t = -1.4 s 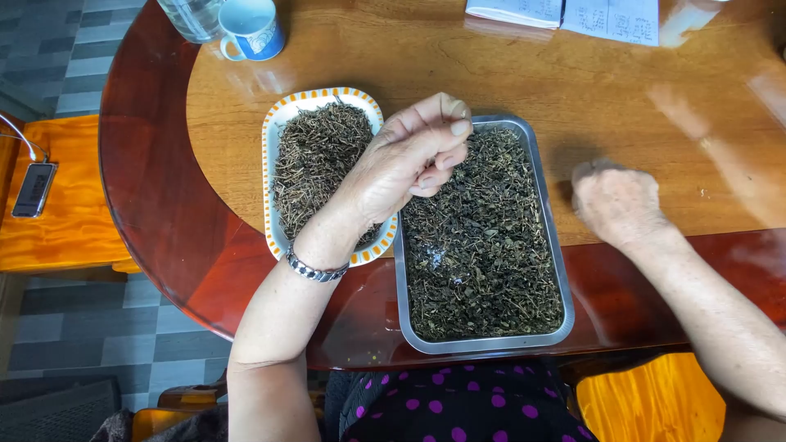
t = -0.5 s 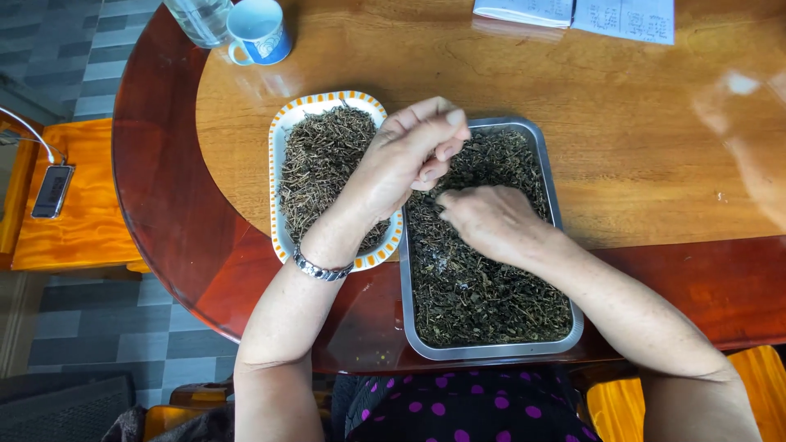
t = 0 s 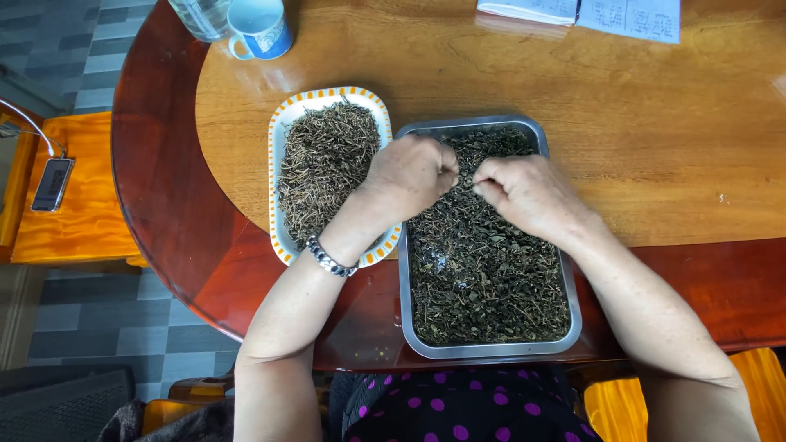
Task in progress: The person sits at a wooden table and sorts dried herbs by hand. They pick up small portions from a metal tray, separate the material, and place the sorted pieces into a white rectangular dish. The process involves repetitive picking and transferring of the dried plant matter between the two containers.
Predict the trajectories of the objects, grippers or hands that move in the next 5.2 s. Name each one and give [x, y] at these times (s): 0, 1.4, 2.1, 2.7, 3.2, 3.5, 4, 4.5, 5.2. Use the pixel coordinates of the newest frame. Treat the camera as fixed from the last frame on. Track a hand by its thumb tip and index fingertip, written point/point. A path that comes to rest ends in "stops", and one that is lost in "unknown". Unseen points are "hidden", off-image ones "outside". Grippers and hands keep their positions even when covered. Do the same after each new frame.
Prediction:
small pinch of dried herb stems: [474, 185] [480, 167] [472, 173] [489, 166] hidden hidden hidden hidden hidden
left hand: [452, 177]/[457, 178] [431, 182]/[430, 188] [458, 170]/[463, 175] [449, 181]/[451, 190] [445, 202]/[442, 204] [448, 185]/[450, 189] [441, 174]/[437, 186] [409, 140]/[411, 157] [331, 105]/[327, 78]
right hand: [481, 184]/[475, 188] [488, 165]/[479, 155] [491, 164]/[485, 162] [496, 158]/[495, 160] [496, 167]/[489, 157] [491, 169]/[487, 166] [502, 190]/[494, 186] [499, 185]/[495, 192] [372, 141]/[347, 122]

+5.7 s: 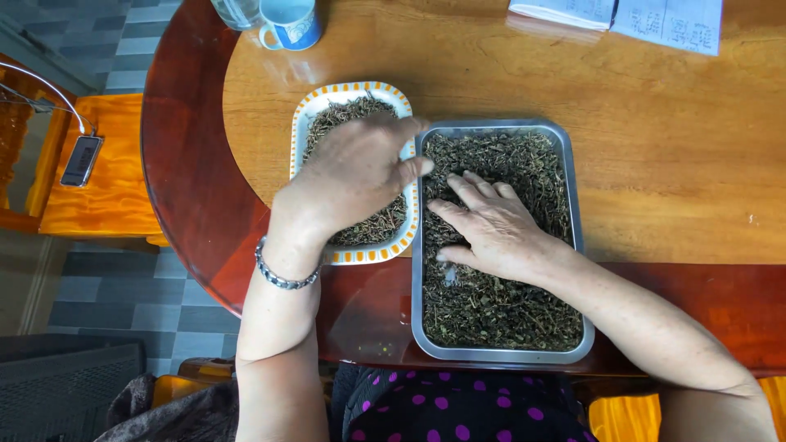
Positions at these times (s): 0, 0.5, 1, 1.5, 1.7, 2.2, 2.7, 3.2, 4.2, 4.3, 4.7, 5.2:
left hand: [426, 165]/[425, 126] [459, 179]/[465, 167] [451, 171]/[455, 165] [477, 192]/[477, 203] [484, 209]/[492, 212] [486, 232]/[493, 231] [496, 199]/[506, 198] [504, 192]/[522, 193] [502, 212]/[507, 217] [506, 209]/[510, 215] [505, 161]/[519, 170] [514, 181]/[511, 192]
right hand: [440, 256]/[432, 201] [495, 192]/[485, 184] [523, 147]/[518, 149] [514, 192]/[510, 195] [521, 174]/[515, 175] [553, 182]/[546, 180] [521, 225]/[520, 218] [518, 228]/[517, 224] [542, 199]/[528, 195] [547, 190]/[534, 187] [531, 206]/[523, 205] [533, 200]/[527, 205]

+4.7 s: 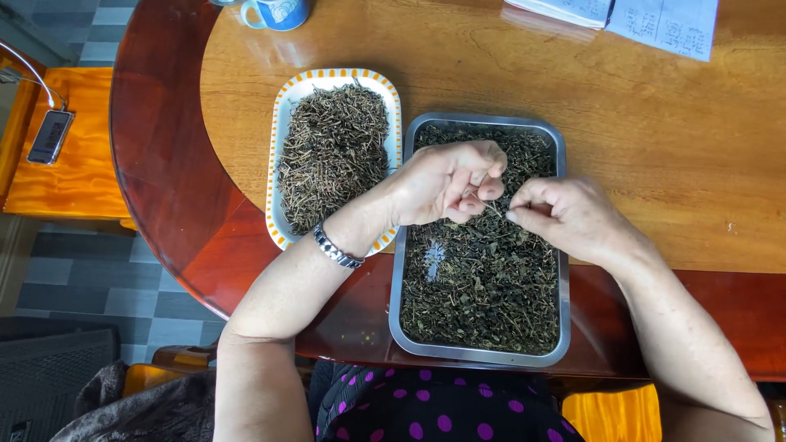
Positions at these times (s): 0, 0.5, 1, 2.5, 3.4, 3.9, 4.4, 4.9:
left hand: [490, 163]/[504, 172] [498, 183]/[495, 194] [467, 195]/[469, 197] [486, 144]/[487, 159] [463, 209]/[463, 209] [456, 205]/[457, 210] [465, 193]/[469, 197] [476, 151]/[484, 160]
right hand: [515, 208]/[507, 207] [518, 202]/[511, 207] [519, 188]/[512, 184] [480, 187]/[472, 187] [500, 193]/[487, 195] [485, 205]/[477, 202] [496, 192]/[487, 197] [485, 203]/[483, 211]

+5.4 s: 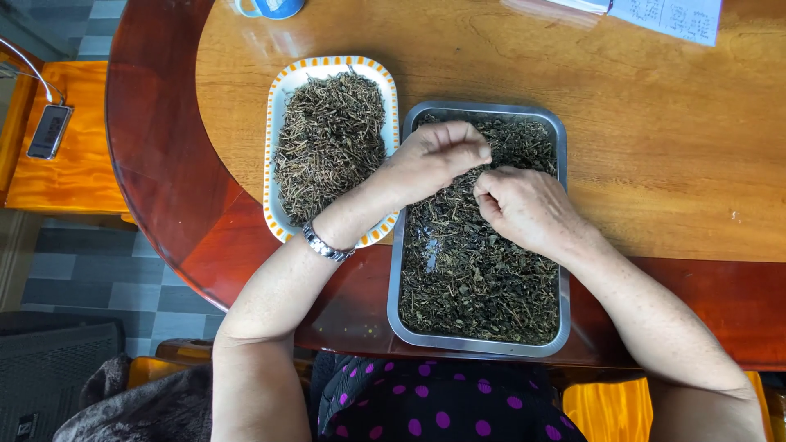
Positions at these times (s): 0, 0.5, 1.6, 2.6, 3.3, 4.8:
left hand: [484, 147]/[490, 155] [445, 216]/[441, 214] [448, 210]/[447, 207] [447, 218]/[444, 212] [449, 217]/[441, 214] [472, 212]/[473, 201]
right hand: [485, 195]/[481, 199] [475, 209]/[470, 213] [488, 175]/[492, 191] [489, 189]/[489, 194] [479, 201]/[472, 204] [501, 184]/[498, 172]

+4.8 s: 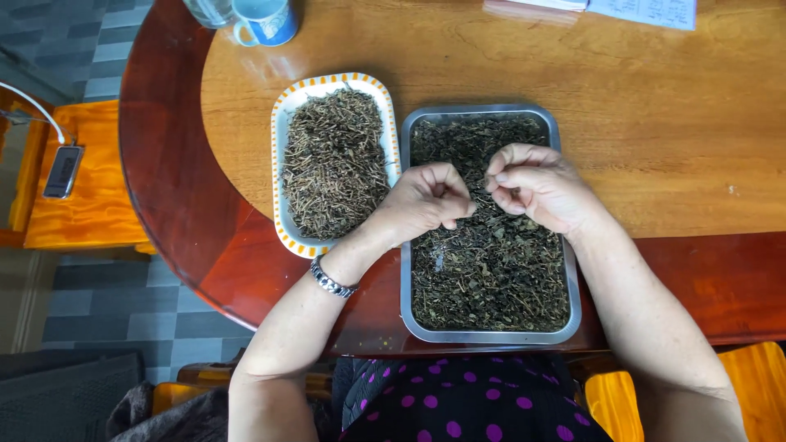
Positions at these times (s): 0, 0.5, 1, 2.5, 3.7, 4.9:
left hand: [473, 208]/[473, 198] [464, 191]/[478, 184] [461, 178]/[482, 207] [457, 196]/[469, 169] [481, 192]/[475, 184] [482, 216]/[492, 222]
right hand: [498, 180]/[494, 169] [498, 183]/[487, 184] [467, 219]/[455, 210] [545, 140]/[527, 153] [491, 211]/[496, 203] [508, 200]/[508, 201]

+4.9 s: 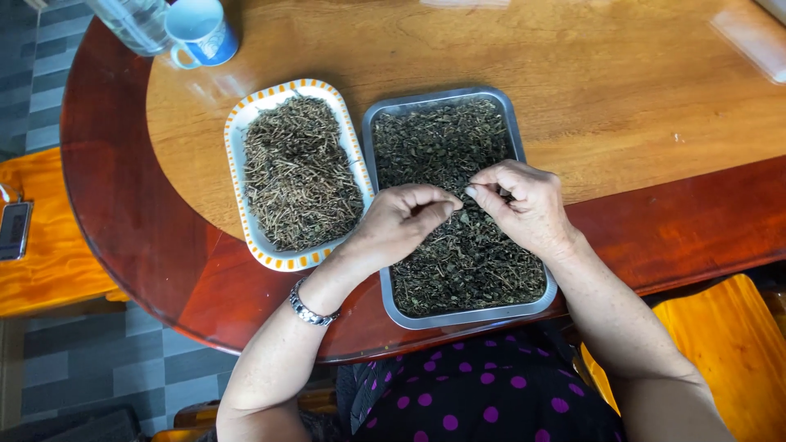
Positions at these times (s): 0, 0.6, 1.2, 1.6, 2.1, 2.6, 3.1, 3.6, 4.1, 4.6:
left hand: [449, 202]/[460, 206] [450, 216]/[453, 212] [443, 250]/[436, 236] [437, 234]/[434, 239] [425, 149]/[432, 155] [421, 160]/[429, 155] [410, 147]/[427, 147] [425, 159]/[438, 159] stops
right hand: [472, 183]/[472, 183] [471, 187]/[472, 186] [469, 191]/[468, 187] [446, 183]/[448, 159] [446, 166]/[448, 173] [453, 127]/[449, 149] [462, 129]/[455, 163] [451, 159]/[460, 177] [463, 200]/[458, 202] [451, 175]/[447, 175]

